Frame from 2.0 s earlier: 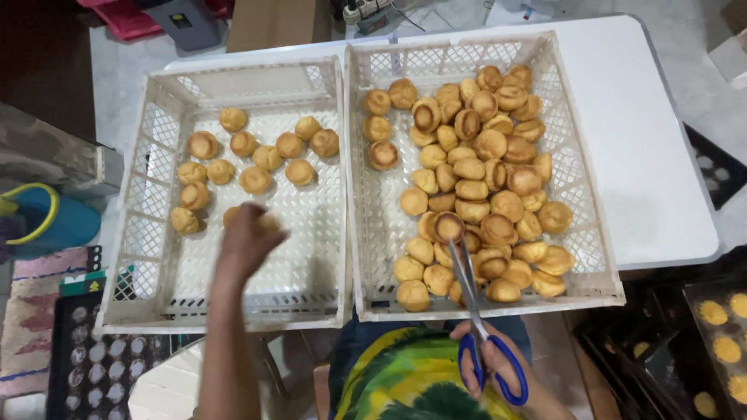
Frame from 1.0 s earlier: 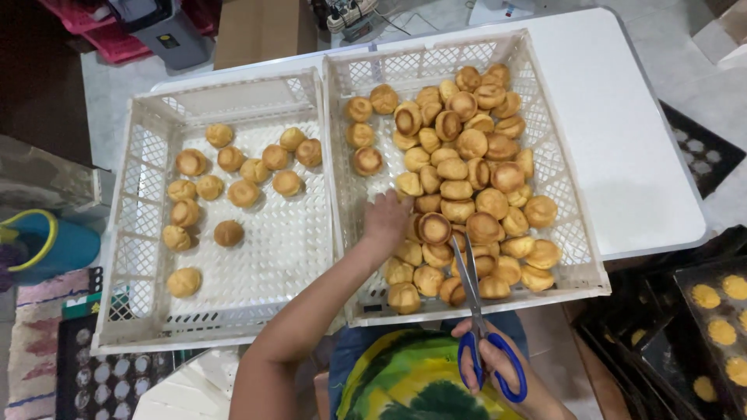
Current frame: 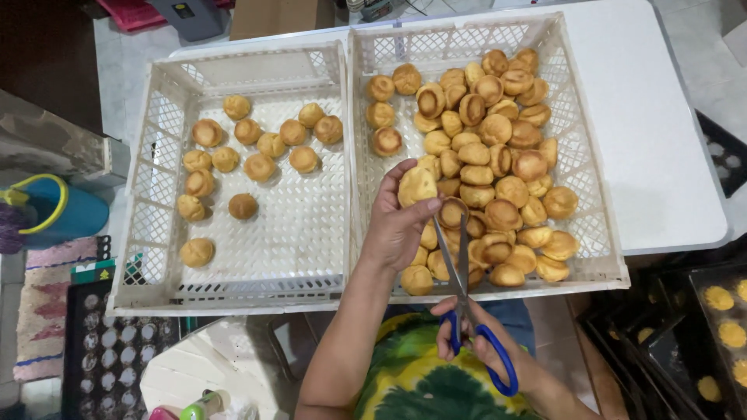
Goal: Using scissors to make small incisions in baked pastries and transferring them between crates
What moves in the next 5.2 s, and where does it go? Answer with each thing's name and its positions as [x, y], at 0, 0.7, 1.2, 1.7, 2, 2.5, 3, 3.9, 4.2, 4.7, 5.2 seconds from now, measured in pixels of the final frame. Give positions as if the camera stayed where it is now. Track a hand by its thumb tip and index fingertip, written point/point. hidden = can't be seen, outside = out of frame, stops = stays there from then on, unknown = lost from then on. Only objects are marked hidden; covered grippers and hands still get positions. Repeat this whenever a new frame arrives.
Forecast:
blue-handled scissors: [462, 300] [468, 295] [471, 303] [467, 310] [479, 304] [482, 302] [497, 296] [464, 309] [467, 299] [474, 308] [465, 313]
round golden pastry: [417, 188] [443, 217] [431, 223] [421, 233] [308, 214] [201, 279] stops
round golden pastry: [428, 166] [428, 166] [428, 166] [428, 166] [428, 166] [428, 166] [428, 166] [425, 205] [443, 230] [434, 225] [422, 236]
left hand: [437, 205]/[413, 166] [463, 238]/[444, 195] [449, 252]/[442, 200] [430, 265]/[445, 204] [311, 236]/[313, 207] [348, 200]/[335, 175] [414, 186]/[431, 141] [430, 191]/[425, 178] [448, 219]/[446, 203] [453, 231]/[447, 200] [440, 262]/[445, 221]
right hand: [477, 337]/[435, 312] [478, 326]/[440, 305] [484, 335]/[446, 324] [478, 332]/[443, 331] [499, 327]/[459, 328] [490, 319]/[458, 320] [504, 320]/[475, 315] [475, 350]/[440, 320] [475, 341]/[442, 311] [489, 336]/[448, 326] [478, 342]/[445, 335]

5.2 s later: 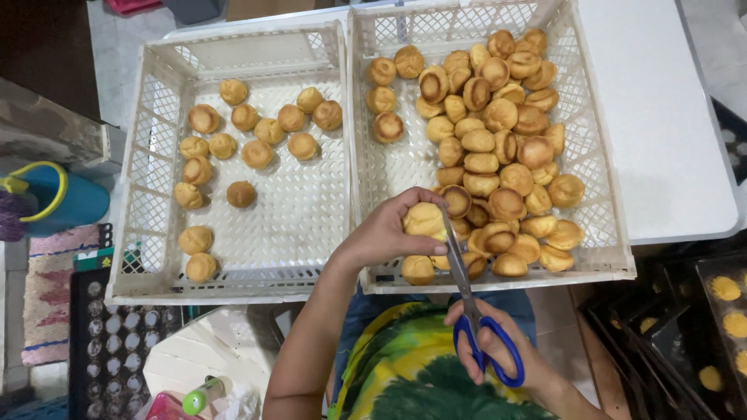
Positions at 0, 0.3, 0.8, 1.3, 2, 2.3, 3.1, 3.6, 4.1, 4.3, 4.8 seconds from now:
blue-handled scissors: [468, 301] [468, 308] [469, 292] [490, 289] [471, 302] [468, 303] [476, 299] [471, 309] [485, 300] [488, 297] [511, 301]
round golden pastry: [425, 223] [309, 207] [251, 249] stops
round golden pastry: [388, 127] [388, 127] [388, 127] [414, 132] [423, 190] [426, 195] [437, 215] [417, 223] [258, 209] [235, 217] [235, 217]
left hand: [443, 249]/[448, 208] [328, 220]/[314, 198] [337, 149]/[345, 145] [417, 157]/[414, 146] [422, 182]/[421, 162] [427, 187]/[424, 168] [452, 233]/[456, 195] [432, 247]/[442, 208] [261, 207]/[257, 204] [320, 144]/[329, 144] [475, 167]/[477, 150]
right hand: [481, 331]/[447, 323] [482, 332]/[446, 329] [478, 320]/[449, 317] [494, 322]/[467, 314] [481, 345]/[444, 312] [477, 340]/[443, 314] [492, 329]/[450, 319] [482, 336]/[450, 332] [493, 325]/[464, 322] [492, 319]/[464, 319] [512, 330]/[487, 319]

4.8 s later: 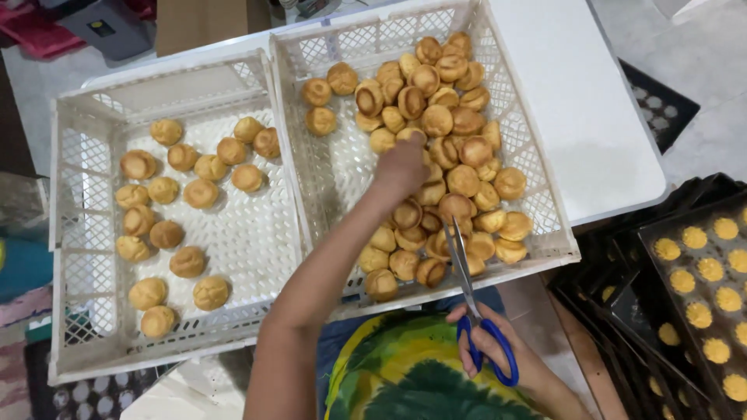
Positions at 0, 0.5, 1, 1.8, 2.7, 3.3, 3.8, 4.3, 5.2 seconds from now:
blue-handled scissors: [469, 299] [420, 312] [417, 315] [416, 315] [426, 312] [436, 315] [452, 301] [450, 294] [414, 307]
round golden pastry: [412, 139] [359, 210] [363, 221] [363, 226] [380, 242] [272, 228] [214, 262] stops
round golden pastry: [382, 238] [382, 238] [382, 238] [382, 238] [382, 238] [382, 238] [382, 238] [383, 224] [354, 212]
left hand: [419, 170]/[419, 152] [366, 197]/[364, 174] [363, 202]/[362, 196] [361, 205]/[369, 210] [405, 253]/[394, 224] [301, 236]/[279, 222] [329, 216]/[337, 211] [391, 238]/[381, 202] [365, 204]/[354, 184]
right hand: [472, 328]/[450, 319] [432, 348]/[401, 326] [428, 354]/[400, 332] [427, 355]/[400, 331] [441, 343]/[407, 332] [449, 347]/[423, 341] [457, 314]/[433, 316] [450, 317]/[434, 313] [428, 345]/[396, 321]

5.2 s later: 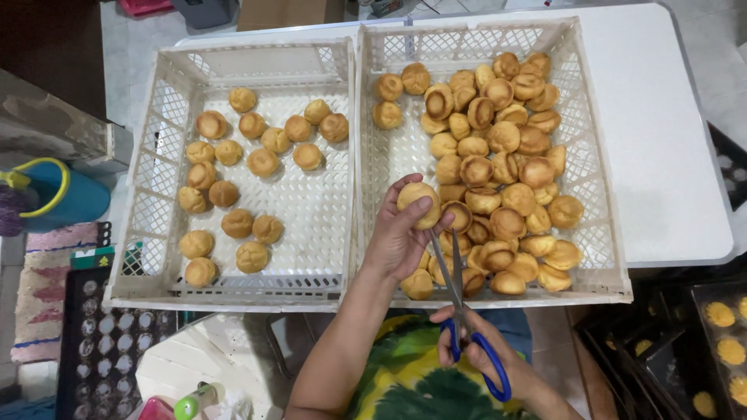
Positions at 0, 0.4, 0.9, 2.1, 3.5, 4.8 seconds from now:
blue-handled scissors: [459, 310] [456, 293] [467, 292] [479, 296] [456, 325] [459, 322]
round golden pastry: [419, 205] [430, 220] [432, 217] [282, 178] stops
round golden pastry: [442, 145] [442, 145] [442, 145] [442, 145] [408, 214] [413, 248]
left hand: [428, 201]/[418, 181] [439, 215]/[431, 196] [451, 242]/[450, 196] [411, 193]/[430, 150] [408, 198]/[405, 182] [430, 271]/[438, 233]
right hand: [471, 349]/[435, 320] [457, 324]/[431, 303] [483, 319]/[439, 306] [478, 317]/[455, 313] [467, 369]/[428, 332] [460, 351]/[436, 340]

